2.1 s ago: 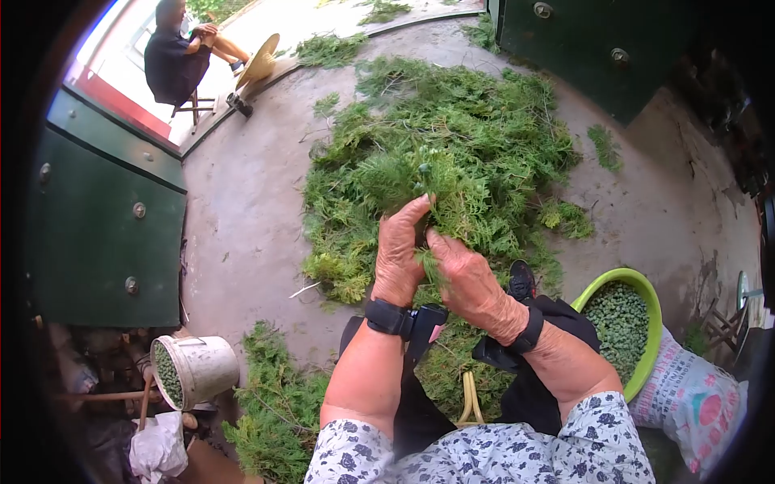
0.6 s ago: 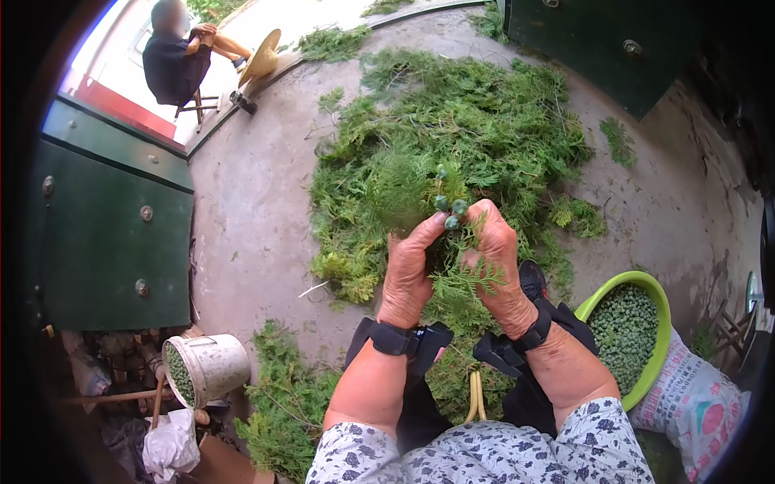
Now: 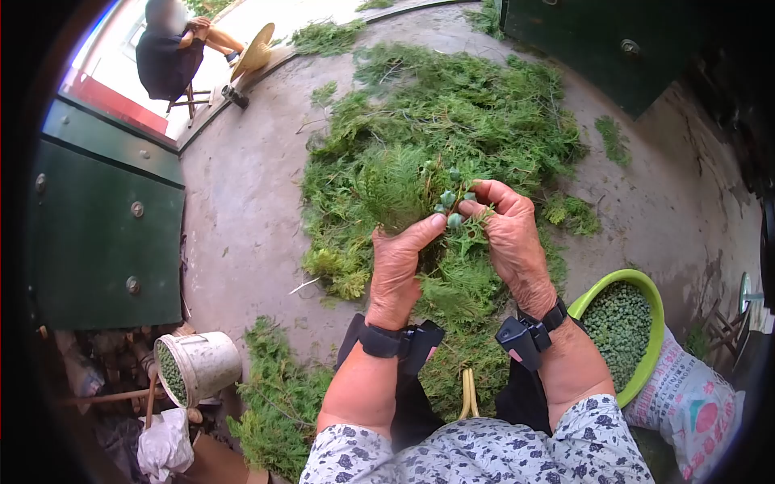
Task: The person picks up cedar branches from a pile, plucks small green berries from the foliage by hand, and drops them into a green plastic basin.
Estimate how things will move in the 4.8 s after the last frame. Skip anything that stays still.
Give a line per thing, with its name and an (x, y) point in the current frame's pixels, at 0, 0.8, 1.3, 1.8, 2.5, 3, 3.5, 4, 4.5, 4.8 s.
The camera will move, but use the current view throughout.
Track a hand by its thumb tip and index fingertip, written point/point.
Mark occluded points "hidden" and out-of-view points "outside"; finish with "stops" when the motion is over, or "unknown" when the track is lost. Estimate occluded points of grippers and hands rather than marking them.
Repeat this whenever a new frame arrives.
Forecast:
bunch of cedar sprigs: (409, 200) (398, 200) (410, 199) (409, 197) (417, 198) (428, 201) (431, 202) (436, 207) (429, 200) (431, 201)
handful of green berries: hidden (518, 177) (497, 188) (475, 201) (483, 209) (511, 201) (517, 195) (533, 198) (522, 201) (521, 201)
left hand: (442, 219)/(432, 196) (434, 220)/(422, 207) (446, 218)/(433, 199) (440, 223)/(438, 220) (456, 225)/(442, 202) (461, 234)/(450, 209) (463, 236)/(451, 207) (465, 245)/(455, 216) (455, 221)/(449, 202) (457, 222)/(448, 202)
right hand: (463, 201)/(461, 185) (517, 159)/(515, 150) (440, 213)/(450, 188) (486, 189)/(472, 186) (459, 208)/(457, 208) (516, 166)/(499, 169) (489, 187)/(493, 180) (526, 164)/(512, 160) (493, 198)/(486, 195) (508, 180)/(502, 181)

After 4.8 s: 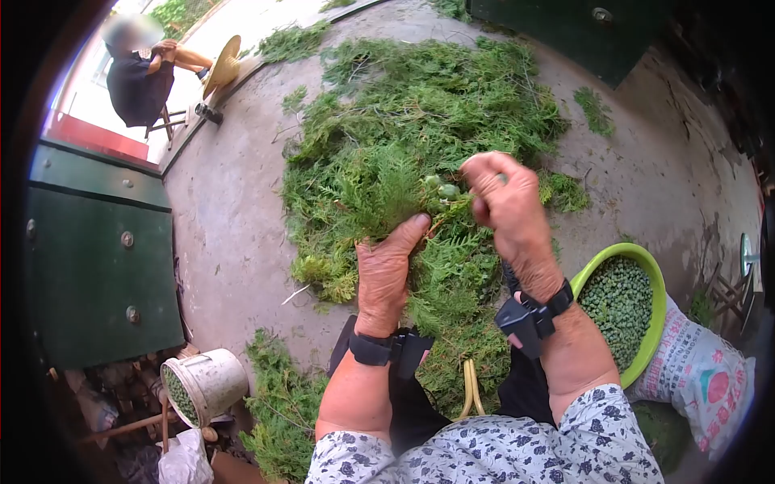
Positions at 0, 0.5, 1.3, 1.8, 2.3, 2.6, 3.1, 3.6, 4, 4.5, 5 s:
bunch of cedar sprigs: (392, 201) (393, 211) (391, 210) (383, 207) (389, 214) (397, 219) (389, 224) (378, 218) (390, 227) (403, 223) (403, 225)
handful of green berries: (487, 190) (486, 190) (482, 198) (494, 178) (485, 199) (482, 199) (477, 201) (502, 181) (504, 224) (513, 217) (522, 211)
left hand: (421, 220)/(411, 199) (426, 228)/(418, 209) (423, 229)/(424, 224) (414, 230)/(411, 223) (421, 235)/(416, 223) (430, 237)/(428, 226) (422, 243)/(419, 232) (418, 244)/(409, 226) (430, 245)/(422, 227) (436, 248)/(433, 230) (432, 247)/(426, 227)
right hand: (472, 168)/(467, 170) (450, 195)/(441, 190) (449, 207)/(437, 199) (493, 153)/(484, 146) (442, 209)/(442, 197) (448, 199)/(449, 194) (469, 178)/(458, 175) (500, 155)/(495, 159) (485, 197)/(474, 197) (472, 215)/(467, 218) (517, 183)/(501, 174)

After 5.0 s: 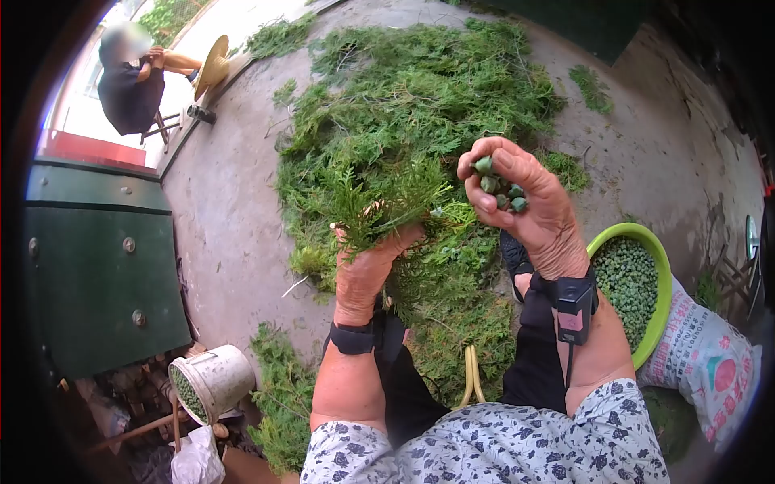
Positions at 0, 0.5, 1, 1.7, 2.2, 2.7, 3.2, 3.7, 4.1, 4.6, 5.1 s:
bunch of cedar sprigs: (383, 211) (384, 207) (385, 206) (384, 204) (365, 266) (348, 407) outside outside outside (424, 425) (408, 427)
handful of green berries: (500, 189) (474, 205) (461, 211) (528, 205) (569, 203) hidden hidden hidden hidden hidden hidden
left hand: (413, 232)/(408, 212) (412, 225)/(406, 210) (418, 224)/(412, 206) (417, 227)/(419, 209) (326, 243)/(355, 231) (278, 378)/(290, 387) outside outside outside (367, 431)/(387, 389) (389, 447)/(411, 419)
right hand: (492, 159)/(475, 151) (440, 221)/(429, 209) (442, 229)/(431, 202) (442, 201)/(434, 200) (564, 174)/(552, 161) (663, 281)/(662, 268) (670, 307)/(670, 304) outside (419, 464)/(420, 463) (460, 434)/(457, 424) (431, 434)/(425, 423)

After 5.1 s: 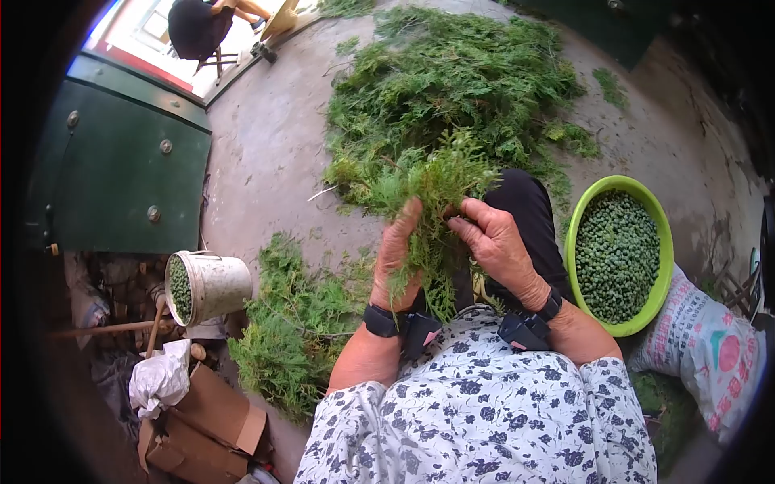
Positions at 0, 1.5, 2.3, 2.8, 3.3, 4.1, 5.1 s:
bunch of cedar sprigs: (434, 200) (392, 213) (406, 226) (461, 231) (471, 230) (437, 228) (431, 228)
left hand: (413, 203)/(437, 193) (400, 216)/(413, 230) (414, 252)/(419, 231) (443, 256)/(429, 198) (469, 262)/(461, 210) (450, 238)/(449, 226) (451, 239)/(449, 227)
right hand: (452, 222)/(448, 211) (508, 166)/(494, 162) (526, 161)/(519, 161) (465, 231)/(450, 225) (481, 215)/(465, 208) (460, 226)/(446, 221) (484, 198)/(480, 196)

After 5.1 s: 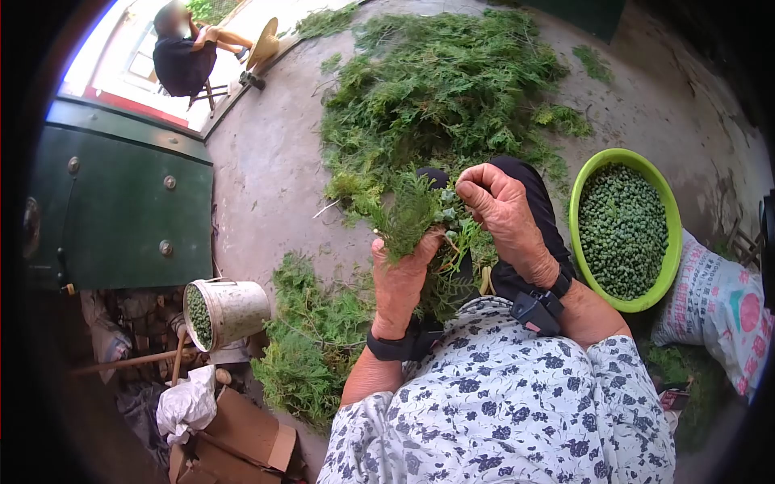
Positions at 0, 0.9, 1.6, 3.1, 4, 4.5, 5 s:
handful of green berries: hidden hidden hidden (546, 180) hidden hidden (494, 179)
left hand: (438, 232)/(435, 221) (440, 248)/(443, 228) (440, 235)/(440, 222) (428, 233)/(420, 218) (438, 241)/(436, 224) (441, 244)/(441, 232) (438, 234)/(432, 221)
right hand: (462, 187)/(460, 187) (469, 189)/(465, 191) (452, 219)/(453, 207) (554, 156)/(537, 160) (474, 217)/(455, 204) (462, 236)/(451, 218) (499, 168)/(491, 164)

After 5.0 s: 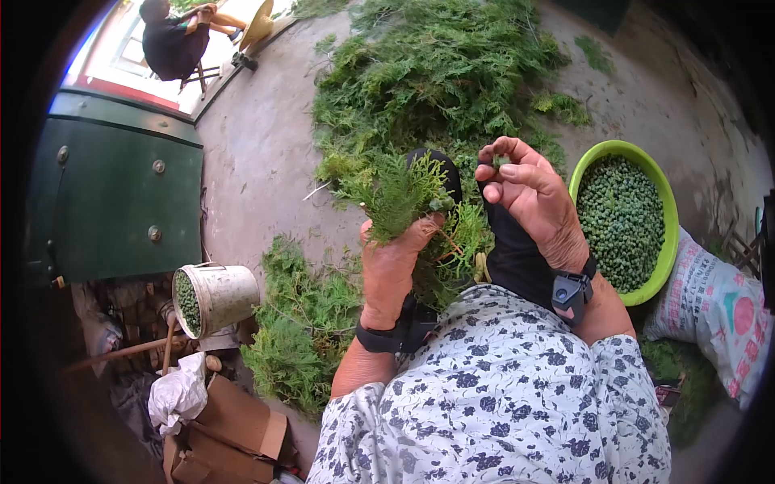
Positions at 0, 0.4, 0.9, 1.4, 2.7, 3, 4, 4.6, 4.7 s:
bunch of cedar sprigs: (406, 208) (407, 209) (406, 209) (396, 212) (266, 242) (284, 243) (244, 351) hidden hidden
handful of green berries: (499, 162) (493, 168) (484, 177) (478, 169) hidden hidden hidden hidden hidden
left hand: (437, 219)/(431, 205) (428, 222)/(428, 208) (431, 219)/(428, 208) (426, 230)/(427, 216) (231, 269)/(235, 212) (244, 251)/(254, 200) (236, 357)/(235, 355) (272, 258)/(268, 257) (272, 211)/(270, 206)
right hand: (505, 151)/(496, 146) (446, 219)/(442, 199) (482, 174)/(474, 170) (482, 166)/(471, 166) (630, 172)/(633, 158) (415, 231)/(392, 202) (403, 210)/(395, 204) (504, 153)/(500, 147) (523, 150)/(519, 144)

